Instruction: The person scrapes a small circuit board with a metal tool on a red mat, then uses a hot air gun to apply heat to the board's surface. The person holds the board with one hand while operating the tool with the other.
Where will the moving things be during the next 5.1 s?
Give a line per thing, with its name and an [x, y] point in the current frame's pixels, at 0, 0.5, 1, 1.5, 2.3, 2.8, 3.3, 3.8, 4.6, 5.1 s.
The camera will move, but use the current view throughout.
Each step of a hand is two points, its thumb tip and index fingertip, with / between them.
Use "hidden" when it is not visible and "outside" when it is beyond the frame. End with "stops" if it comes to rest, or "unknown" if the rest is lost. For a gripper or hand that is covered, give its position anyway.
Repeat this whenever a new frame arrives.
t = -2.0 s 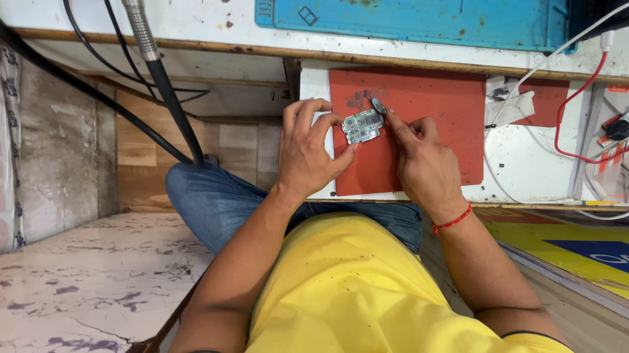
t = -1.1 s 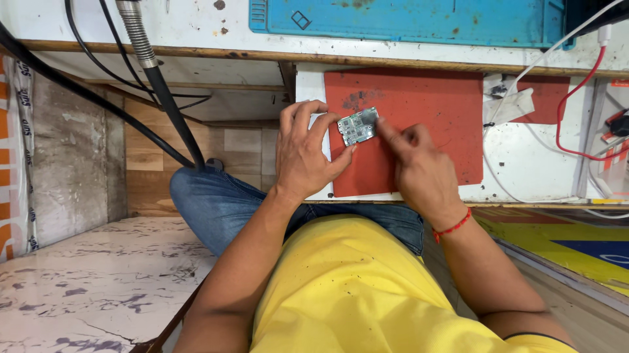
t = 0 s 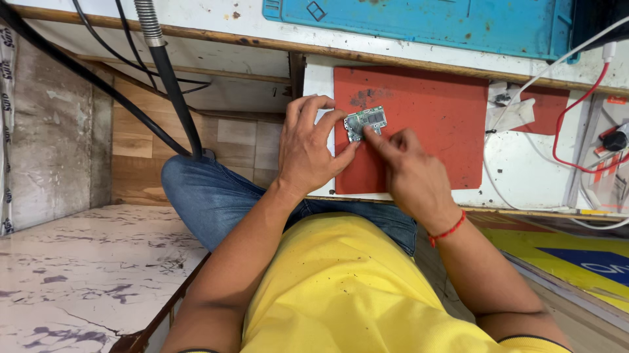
small cleaning brush: [359, 124] [352, 135] [357, 123] [375, 113] [371, 109] [370, 122] [357, 129] [359, 125] [358, 119] [358, 114]
left hand: [352, 145]/[341, 117] [353, 145]/[343, 114] [352, 144]/[344, 115] [354, 144]/[343, 124] [352, 142]/[343, 115] [356, 148]/[347, 117] [353, 144]/[341, 118] [354, 143]/[341, 118] [397, 168]/[384, 131] unknown
right hand: [395, 156]/[368, 129] [395, 163]/[362, 132] [393, 159]/[367, 129] [409, 153]/[387, 120] [398, 155]/[382, 121] [403, 159]/[381, 123] [396, 159]/[374, 127] [398, 156]/[376, 123] [379, 170]/[374, 135] [387, 148]/[371, 121]

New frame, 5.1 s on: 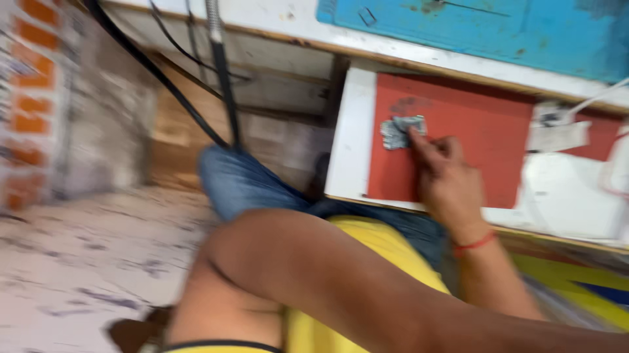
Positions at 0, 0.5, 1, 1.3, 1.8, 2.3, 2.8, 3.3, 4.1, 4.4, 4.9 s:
small cleaning brush: [401, 125] [407, 128] [404, 135] [413, 132] [413, 117] [416, 116] [411, 127] [404, 130] [424, 121] [403, 136] [396, 142]
right hand: [428, 160]/[414, 133] [428, 160]/[416, 136] [443, 169]/[422, 137] [446, 169]/[426, 136] [437, 162]/[418, 130] [438, 165]/[416, 131] [441, 166]/[421, 133] [440, 165]/[420, 132] [447, 169]/[424, 135] [437, 179]/[411, 141] [437, 175]/[415, 137]

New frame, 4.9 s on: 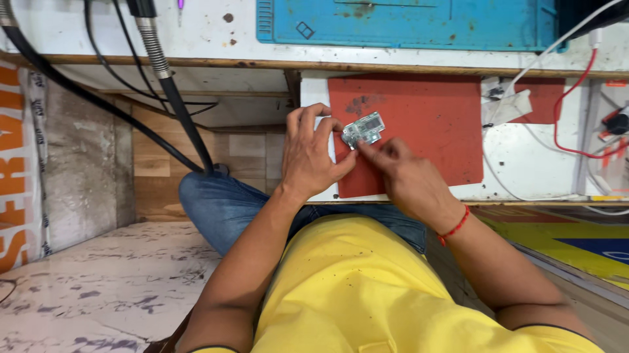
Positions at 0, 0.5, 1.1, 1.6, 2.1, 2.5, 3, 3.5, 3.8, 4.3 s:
small cleaning brush: [352, 139] [360, 137] [359, 145] [371, 119] [371, 109] [354, 139] [361, 132] [355, 141] [375, 110] [364, 114]
right hand: [396, 163]/[368, 132] [395, 162]/[367, 132] [391, 168]/[367, 138] [402, 159]/[376, 128] [398, 153]/[373, 124] [396, 159]/[368, 131] [397, 160]/[374, 129] [391, 164]/[368, 136] [402, 155]/[381, 126] [397, 159]/[376, 129]

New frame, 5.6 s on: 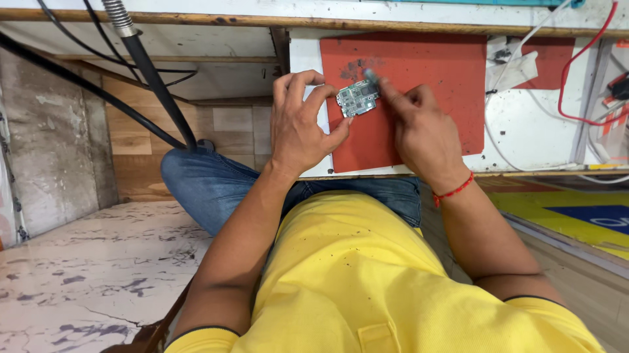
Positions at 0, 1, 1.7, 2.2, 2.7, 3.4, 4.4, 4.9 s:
small cleaning brush: [371, 76] [363, 77] [342, 86] [361, 87] [364, 84] [361, 79] [349, 93] [350, 103]
right hand: [398, 121]/[378, 92] [393, 126]/[369, 96] [385, 127]/[355, 95] [397, 126]/[373, 93] [393, 121]/[373, 92] [395, 119]/[373, 90] [383, 120]/[360, 93] [391, 127]/[365, 99]

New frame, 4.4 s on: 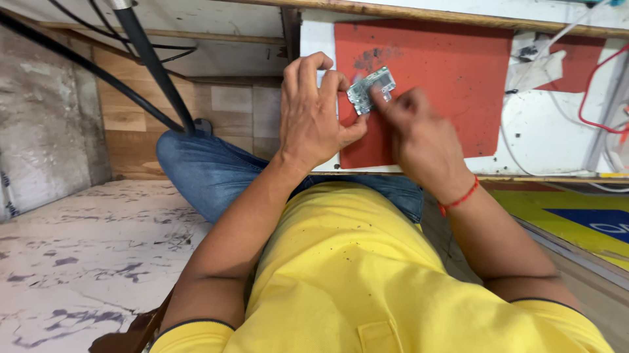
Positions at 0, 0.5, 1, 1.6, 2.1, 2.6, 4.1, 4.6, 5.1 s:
small cleaning brush: [363, 86] [363, 98] [368, 90] [380, 81] [372, 81] [369, 93] [382, 59] [389, 60] [387, 65]
right hand: [397, 118]/[375, 88] [405, 126]/[380, 94] [411, 119]/[384, 87] [406, 114]/[389, 82] [405, 115]/[385, 85] [403, 125]/[381, 89] [407, 112]/[389, 76] [415, 118]/[393, 81] [413, 126]/[390, 88]

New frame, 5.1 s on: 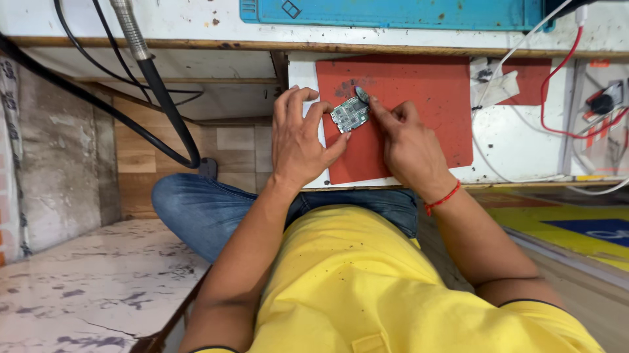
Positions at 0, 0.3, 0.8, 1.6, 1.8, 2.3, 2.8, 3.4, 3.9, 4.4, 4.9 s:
small cleaning brush: [363, 94] [347, 123] [344, 114] [359, 100] [364, 98] [360, 117] [350, 125] [359, 99] [347, 107] [356, 96] [359, 104]
right hand: [391, 143]/[368, 112] [384, 152]/[355, 125] [382, 146]/[356, 123] [394, 139]/[366, 114] [391, 138]/[370, 112] [392, 143]/[368, 115] [394, 150]/[367, 123] [388, 139]/[365, 112] [383, 148]/[357, 121] [381, 134]/[362, 109] [388, 136]/[369, 111]

